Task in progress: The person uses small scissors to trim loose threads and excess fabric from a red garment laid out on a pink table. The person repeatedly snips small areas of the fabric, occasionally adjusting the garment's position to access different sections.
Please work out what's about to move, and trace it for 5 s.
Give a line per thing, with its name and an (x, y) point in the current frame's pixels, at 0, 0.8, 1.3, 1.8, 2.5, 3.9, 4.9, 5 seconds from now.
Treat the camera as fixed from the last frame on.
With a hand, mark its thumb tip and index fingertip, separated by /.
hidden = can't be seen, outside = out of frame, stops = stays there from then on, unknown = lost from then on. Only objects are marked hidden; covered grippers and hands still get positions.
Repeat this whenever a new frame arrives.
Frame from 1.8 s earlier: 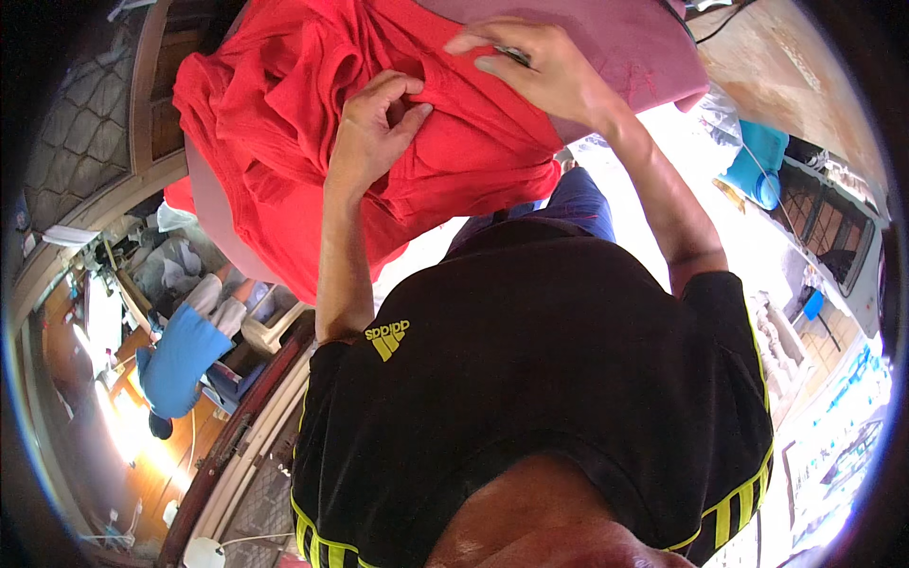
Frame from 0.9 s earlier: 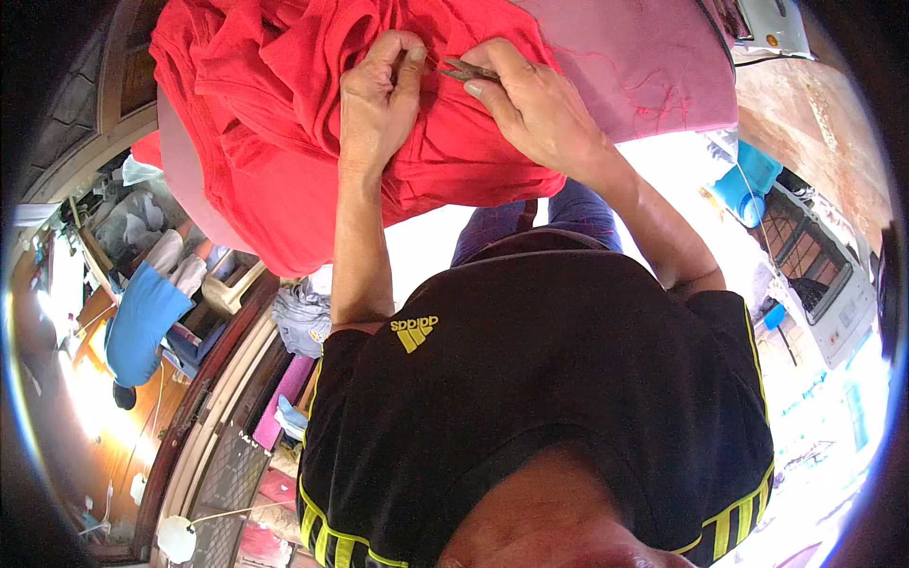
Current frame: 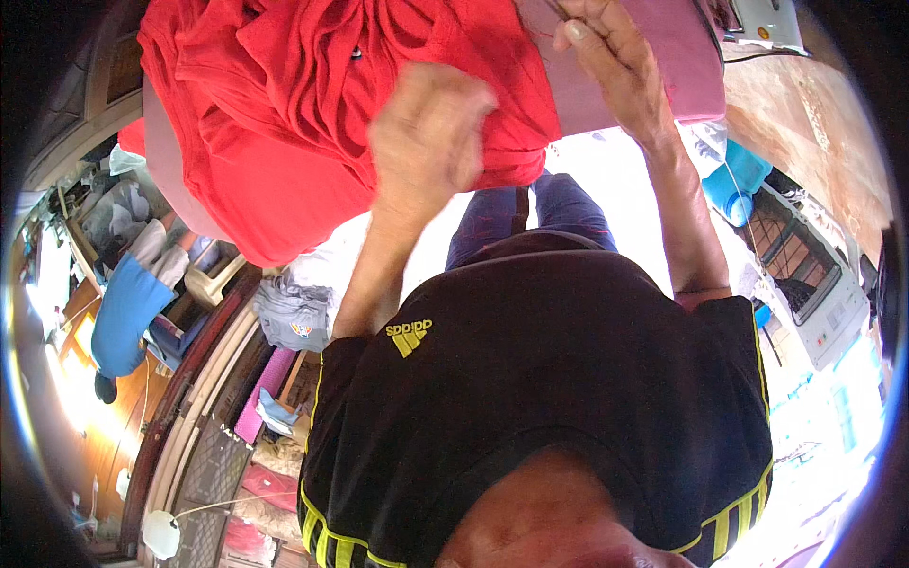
red garment: (327, 99) (333, 110) (338, 117) (325, 115) (321, 125) (310, 116) (323, 125) (323, 123)
small metal thread snips: (558, 10) (463, 35) outside (453, 41) (441, 50) (492, 8) (498, 21) (496, 22)
left hand: (476, 106)/(487, 98) (432, 66)/(418, 52) (450, 50)/(443, 38) (400, 46)/(405, 39) (411, 44)/(411, 38) (433, 65)/(422, 34) (442, 70)/(442, 53) (439, 68)/(441, 53)
right hand: (570, 35)/(561, 18) (475, 37)/(464, 26) (477, 18)/(470, 6) (455, 54)/(457, 32) (448, 62)/(457, 45) (488, 12)/(424, 3) (484, 35)/(465, 9) (484, 37)/(466, 11)

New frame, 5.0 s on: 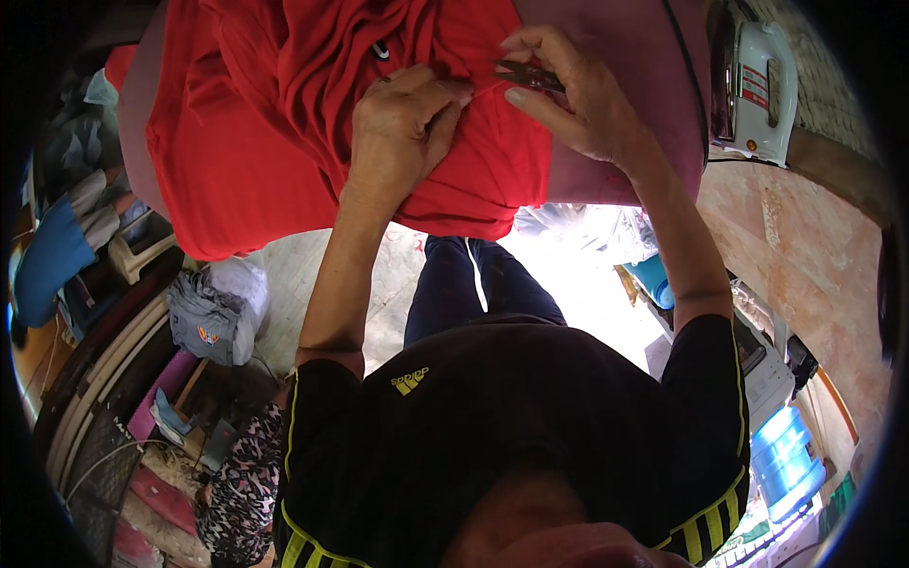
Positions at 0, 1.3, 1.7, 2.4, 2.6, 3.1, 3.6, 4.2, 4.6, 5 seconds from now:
small metal thread snips: (530, 75) (486, 88) (524, 76) (494, 65) (518, 43) (512, 68) (502, 67) (519, 58) (534, 72) (568, 114)
left hand: (454, 100)/(464, 85) (459, 107)/(443, 85) (457, 111)/(462, 91) (460, 83)/(454, 64) (462, 79)/(454, 63) (464, 80)/(456, 66) (467, 83)/(458, 68) (469, 85)/(454, 67) (456, 75)/(453, 63) (445, 73)/(451, 60)
right hand: (511, 85)/(506, 55) (497, 99)/(493, 80) (511, 90)/(499, 59) (477, 74)/(468, 56) (479, 50)/(482, 39) (500, 78)/(502, 54) (499, 80)/(498, 59) (504, 65)/(494, 34) (501, 69)/(498, 50) (539, 109)/(540, 99)

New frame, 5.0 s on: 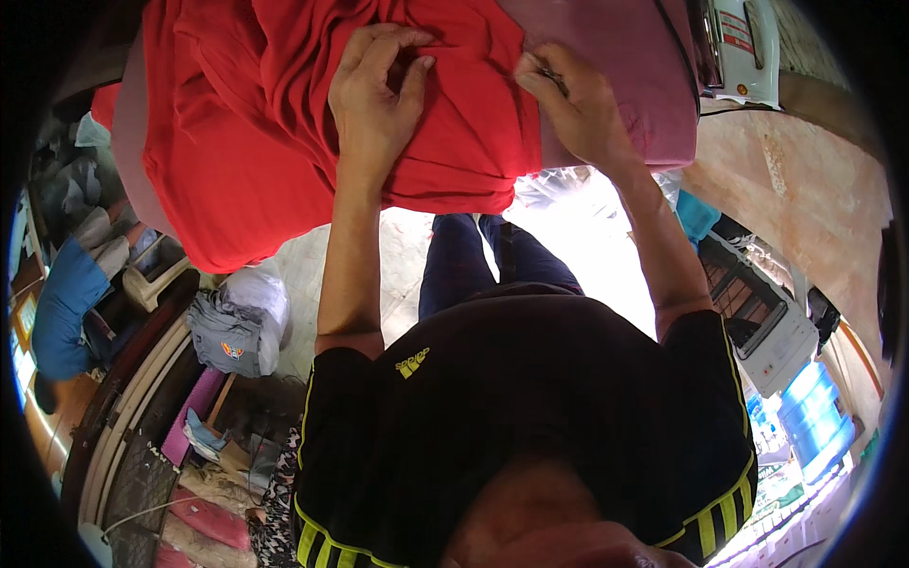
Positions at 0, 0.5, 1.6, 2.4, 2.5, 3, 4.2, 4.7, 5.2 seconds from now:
red garment: (320, 106) (335, 92) (334, 67) (328, 90) (319, 95) (275, 125) (317, 114) (319, 114) (303, 109)
small metal thread snips: (552, 80) (566, 81) (530, 78) (564, 29) (548, 27) (485, 34) (473, 75) (465, 75) (500, 73)
left hand: (425, 57)/(428, 43) (519, 87)/(521, 58) (465, 38)/(471, 44) (452, 62)/(465, 28) (448, 60)/(458, 32) (378, 80)/(383, 62) (422, 84)/(420, 79) (415, 78)/(414, 74) (437, 110)/(427, 99)
right hand: (523, 79)/(523, 69) (537, 74)/(542, 70) (534, 86)/(537, 73) (525, 40)/(514, 28) (514, 33)/(490, 17) (497, 36)/(469, 35) (478, 88)/(467, 65) (474, 84)/(462, 64) (478, 80)/(467, 53)

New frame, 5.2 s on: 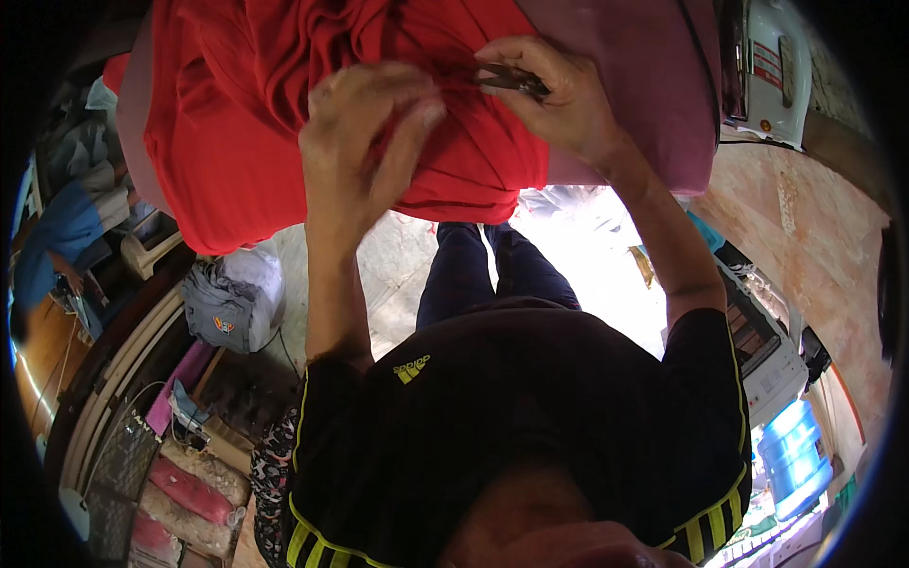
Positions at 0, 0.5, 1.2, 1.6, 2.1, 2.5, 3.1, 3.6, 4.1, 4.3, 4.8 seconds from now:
red garment: (301, 105) (327, 107) (323, 109) (325, 103) (324, 109) (312, 107) (312, 111) (311, 109) (311, 115) (315, 114) (313, 97)
small metal thread snips: (513, 80) (508, 78) (513, 70) (498, 80) (469, 83) (502, 85) (490, 58) (495, 54) (489, 56) (489, 56) (535, 12)
left hand: (441, 116)/(431, 103) (446, 75)/(443, 74) (455, 81)/(449, 79) (434, 75)/(437, 71) (429, 75)/(433, 68) (416, 127)/(413, 128) (452, 82)/(442, 58) (457, 80)/(448, 61) (460, 77)/(452, 61) (456, 74)/(448, 57) (440, 60)/(440, 46)
right hand: (490, 85)/(481, 55) (487, 93)/(481, 53) (507, 82)/(496, 53) (495, 92)/(481, 72) (479, 93)/(471, 71) (478, 100)/(472, 62) (468, 73)/(461, 55) (494, 64)/(480, 51) (493, 68)/(480, 57) (495, 65)/(480, 52) (491, 31)/(493, 8)

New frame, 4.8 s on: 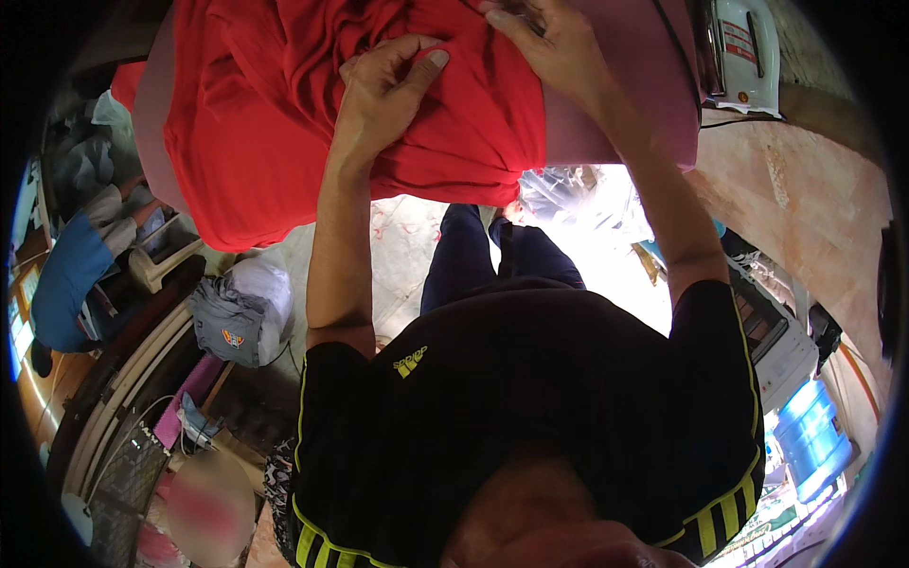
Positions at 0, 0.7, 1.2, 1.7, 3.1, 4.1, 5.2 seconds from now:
red garment: (330, 94) (324, 98) (330, 104) (320, 109) (337, 123) (323, 159) (319, 121)
small metal thread snips: (523, 13) (517, 170) (486, 191) (429, 130) (535, 190) (794, 442) (489, 131)
left hand: (442, 58)/(442, 47) (421, 115)/(441, 99) (426, 152)/(432, 142) (406, 154)/(406, 150) (391, 181)/(372, 176) (429, 111)/(414, 81) (425, 127)/(422, 105)
right hand: (486, 32)/(486, 12) (516, 172)/(506, 158) (470, 195)/(472, 175) (435, 148)/(442, 129) (508, 203)/(512, 194) (766, 504)/(774, 554) (488, 119)/(464, 109)

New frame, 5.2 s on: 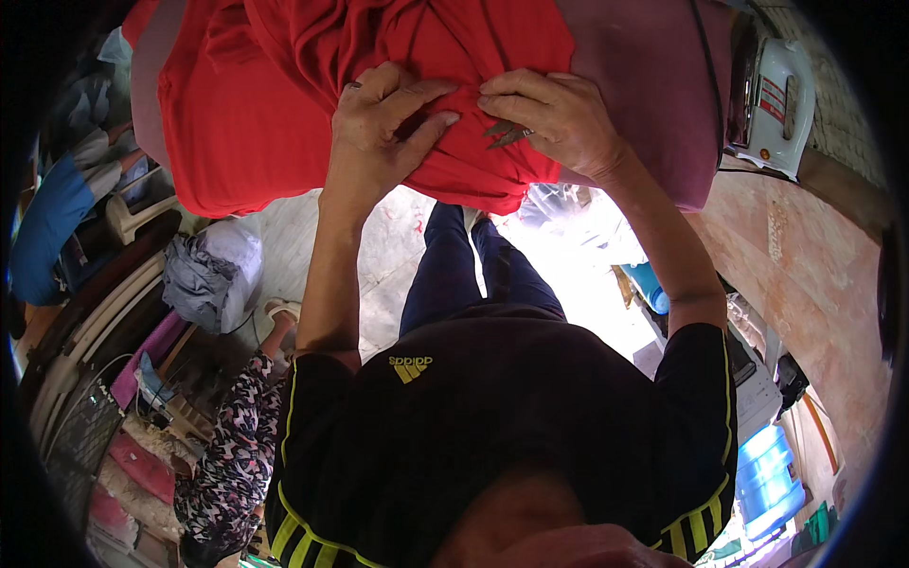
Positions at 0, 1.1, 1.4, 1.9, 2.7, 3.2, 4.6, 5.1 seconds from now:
red garment: (330, 88) (366, 63) (375, 34) (379, 4) (375, 21) (368, 20) (369, 22) (408, 56)
small metal thread snips: (508, 133) (515, 212) (512, 197) (596, 125) (585, 73) (549, 55) (539, 40) (577, 86)
left hand: (442, 116)/(445, 92) (382, 121)/(377, 105) (407, 115)/(420, 95) (504, 34)/(516, 19) (520, 57)/(517, 37) (516, 23)/(510, 26) (529, 17)/(521, 28) outside
right hand: (510, 121)/(487, 105) (501, 207)/(502, 184) (498, 192)/(501, 168) (564, 114)/(586, 94) (558, 61)/(570, 30) (546, 68)/(562, 57) (550, 47)/(553, 32) (560, 77)/(570, 51)

